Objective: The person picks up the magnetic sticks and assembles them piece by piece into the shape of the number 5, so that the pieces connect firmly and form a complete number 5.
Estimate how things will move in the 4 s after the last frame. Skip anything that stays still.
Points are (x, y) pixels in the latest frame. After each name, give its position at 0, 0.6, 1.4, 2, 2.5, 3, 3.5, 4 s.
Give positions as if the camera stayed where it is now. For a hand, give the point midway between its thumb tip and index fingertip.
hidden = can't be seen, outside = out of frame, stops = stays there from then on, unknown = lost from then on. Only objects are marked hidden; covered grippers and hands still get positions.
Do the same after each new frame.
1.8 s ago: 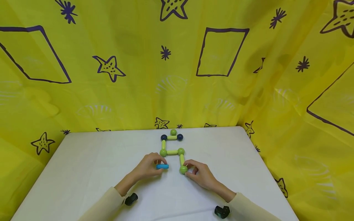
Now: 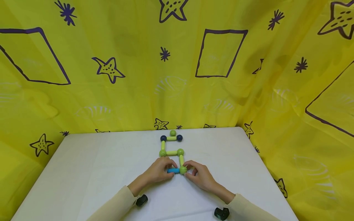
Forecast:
left hand: (178, 172) (174, 154) (176, 132) (176, 130) (176, 132) (176, 133) (175, 131) (173, 131)

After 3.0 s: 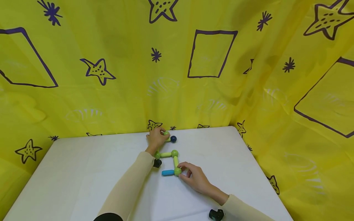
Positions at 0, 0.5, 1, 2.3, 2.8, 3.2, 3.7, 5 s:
green magnetic ball: (166, 134) (166, 132) (163, 131) (152, 171) (152, 173) (151, 173) (153, 172) (157, 174)
left hand: (169, 134) (169, 132) (167, 132) (156, 172) (155, 174) (155, 174) (157, 174) (162, 175)

